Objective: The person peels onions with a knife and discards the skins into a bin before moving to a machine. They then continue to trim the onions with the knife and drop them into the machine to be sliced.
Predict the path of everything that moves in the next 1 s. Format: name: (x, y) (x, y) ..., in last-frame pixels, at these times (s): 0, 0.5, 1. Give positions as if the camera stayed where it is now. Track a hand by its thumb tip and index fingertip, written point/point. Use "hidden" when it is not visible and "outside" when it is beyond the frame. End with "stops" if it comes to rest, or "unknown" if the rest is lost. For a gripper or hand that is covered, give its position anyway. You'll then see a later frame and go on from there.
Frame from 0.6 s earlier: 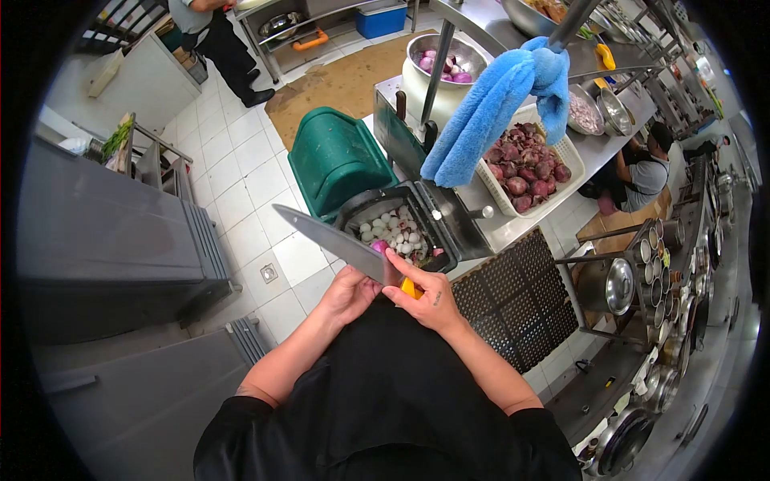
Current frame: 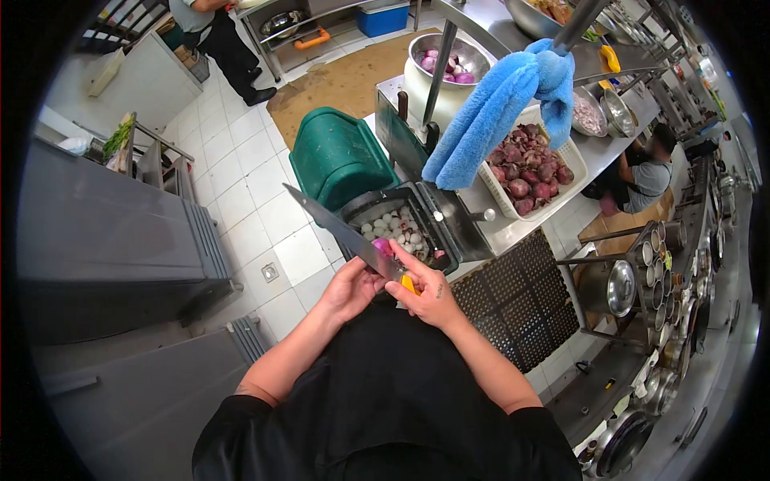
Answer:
yellow-handled chef's knife: (355, 242) (417, 220) (354, 227)
right hand: (388, 289)/(395, 243) (418, 249)/(416, 228) (383, 278)/(385, 243)

